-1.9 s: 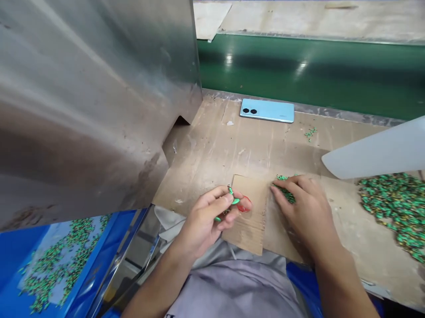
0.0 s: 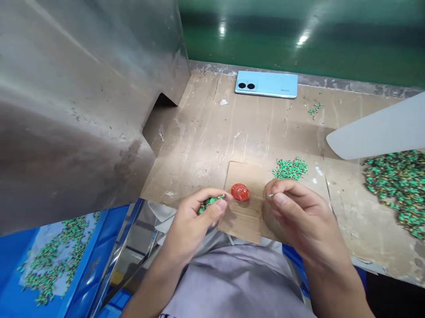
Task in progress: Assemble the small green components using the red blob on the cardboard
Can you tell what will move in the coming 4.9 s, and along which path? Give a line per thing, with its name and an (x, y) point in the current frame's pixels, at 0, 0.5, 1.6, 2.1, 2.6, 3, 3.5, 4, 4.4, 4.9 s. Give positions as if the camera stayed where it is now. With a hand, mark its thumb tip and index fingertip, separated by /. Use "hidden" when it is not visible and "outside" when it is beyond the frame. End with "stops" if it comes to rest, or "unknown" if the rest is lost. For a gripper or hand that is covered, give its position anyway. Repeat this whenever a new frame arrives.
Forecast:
green and gold stem ornament with round base: (218, 199) (233, 210) (221, 212) (223, 215) (228, 221) (231, 221) (237, 230) (238, 234) (238, 236) (238, 243)
green and gold stem ornament with round base: (205, 208) (218, 216) hidden (205, 218) (205, 219) (204, 220) (206, 228) (208, 233) (210, 232) (213, 231)
tiny green leaf piece: (271, 195) (242, 212) (249, 194) (251, 194) (248, 194) (251, 193) (243, 226) hidden hidden hidden
left hand: (232, 198)/(231, 199) (244, 208)/(237, 216) (228, 204)/(229, 211) (234, 214)/(226, 214) (234, 214)/(230, 207) (234, 216)/(225, 215) (245, 232)/(237, 225) (252, 245)/(244, 232) (253, 250)/(244, 235) (240, 244)/(231, 237)
right hand: (271, 192)/(269, 198) (242, 211)/(243, 216) (251, 196)/(251, 204) (253, 195)/(253, 202) (251, 195)/(250, 202) (253, 195)/(254, 202) (243, 225)/(246, 237) (241, 229)/(244, 242) (241, 233)/(244, 247) (243, 242)/(239, 254)

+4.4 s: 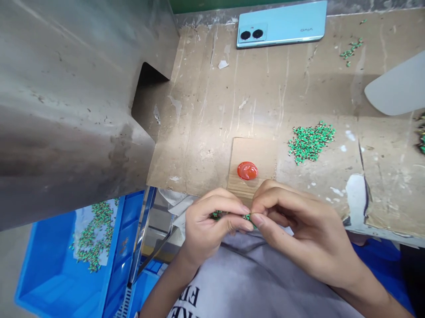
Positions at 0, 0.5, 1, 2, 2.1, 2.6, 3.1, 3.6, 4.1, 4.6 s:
green and gold stem ornament with round base: (248, 217) (248, 225) (249, 225) (248, 225) (248, 227) (249, 232) (248, 233) (248, 225) (259, 228) (252, 231)
green and gold stem ornament with round base: (216, 215) (219, 214) (219, 215) (215, 219) (215, 219) (215, 220) (216, 222) (220, 227) (219, 239) (220, 242)
left hand: (265, 231)/(254, 217) (250, 225)/(239, 219) (246, 229)/(238, 220) (248, 252)/(229, 220) (251, 252)/(229, 221) (253, 245)/(234, 231) (255, 251)/(234, 233) (275, 248)/(256, 225) (272, 245)/(261, 235) (250, 228)/(257, 235)
right hand: (251, 213)/(254, 228) (253, 223)/(249, 236) (250, 228)/(247, 235) (253, 226)/(246, 232) (251, 230)/(246, 237) (250, 232)/(245, 240) (248, 236)/(247, 245) (261, 228)/(253, 241) (263, 235)/(254, 239) (265, 235)/(251, 246)

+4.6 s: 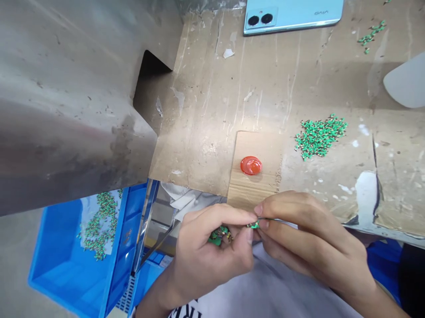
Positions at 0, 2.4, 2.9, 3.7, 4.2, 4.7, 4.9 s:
green and gold stem ornament with round base: (254, 225) (355, 178) hidden hidden hidden hidden hidden
green and gold stem ornament with round base: (220, 235) hidden hidden (226, 202) (229, 206) (229, 207) (232, 211)
right hand: (267, 230)/(252, 240) (360, 175)/(345, 163) unknown

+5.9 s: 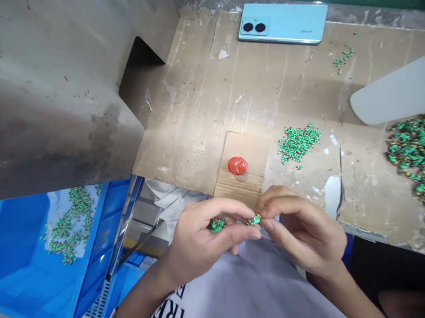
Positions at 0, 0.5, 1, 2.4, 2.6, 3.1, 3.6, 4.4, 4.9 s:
left hand: (269, 232)/(256, 224) (247, 207)/(245, 213) (259, 211)/(251, 217) (265, 222)/(259, 229) (261, 223)/(259, 232) (257, 236)/(251, 233) (266, 246)/(246, 232) (264, 238)/(247, 233) (271, 233)/(244, 222)
right hand: (258, 218)/(262, 224) (246, 217)/(250, 223) (257, 213)/(259, 221) (260, 219)/(268, 236) (262, 219)/(267, 237) (261, 219)/(266, 238) (258, 221)/(264, 239) (260, 222)/(264, 239) (257, 218)/(260, 235)

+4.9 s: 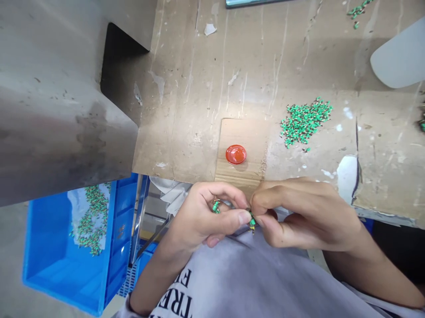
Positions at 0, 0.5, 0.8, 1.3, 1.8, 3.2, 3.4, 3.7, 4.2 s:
green and gold stem ornament with round base: (238, 216) (231, 206) (231, 207) (229, 187) (225, 179) hidden (199, 190) (198, 193) (206, 191)
tiny green leaf piece: hidden hidden hidden (249, 184) (252, 184) (306, 134) (307, 110) hidden hidden
left hand: (269, 224)/(242, 213) (262, 210)/(245, 203) (241, 199)/(254, 201) (255, 189)/(247, 186) (248, 177)/(235, 174) unknown
right hand: (257, 209)/(259, 226) (250, 201)/(256, 218) (251, 191)/(251, 208) (260, 181)/(260, 195) (261, 180)/(265, 192) (330, 124)/(326, 129) (336, 103)/(333, 104) (301, 95)/(293, 101) (312, 116)/(304, 123)

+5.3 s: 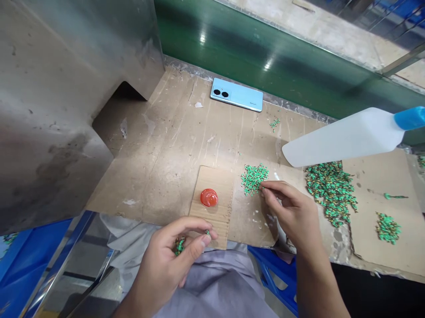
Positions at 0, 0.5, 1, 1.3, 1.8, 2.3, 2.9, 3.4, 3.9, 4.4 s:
green and gold stem ornament with round base: (194, 239) (199, 242) (202, 242) (203, 242) (233, 231) (240, 224) (240, 225) (209, 232) (175, 239) (171, 238)
tiny green leaf piece: hidden hidden hidden (259, 190) (259, 216) (262, 215) (265, 219) (240, 207) (222, 198) (219, 199)
left hand: (214, 234)/(209, 232) (220, 237)/(216, 234) (221, 236)/(220, 234) (219, 236)/(220, 234) (247, 223)/(256, 225) (254, 215)/(263, 222) (261, 212)/(255, 222) (236, 229)/(244, 238) (211, 225)/(206, 231) (199, 224)/(202, 230)
right hand: (263, 190)/(259, 188) (261, 190)/(260, 188) (263, 192)/(262, 190) (260, 193)/(258, 190) (260, 220)/(272, 219) (260, 221)/(261, 217) (263, 217)/(266, 215) (232, 230)/(237, 238) (224, 199)/(222, 206) (221, 201)/(221, 206)

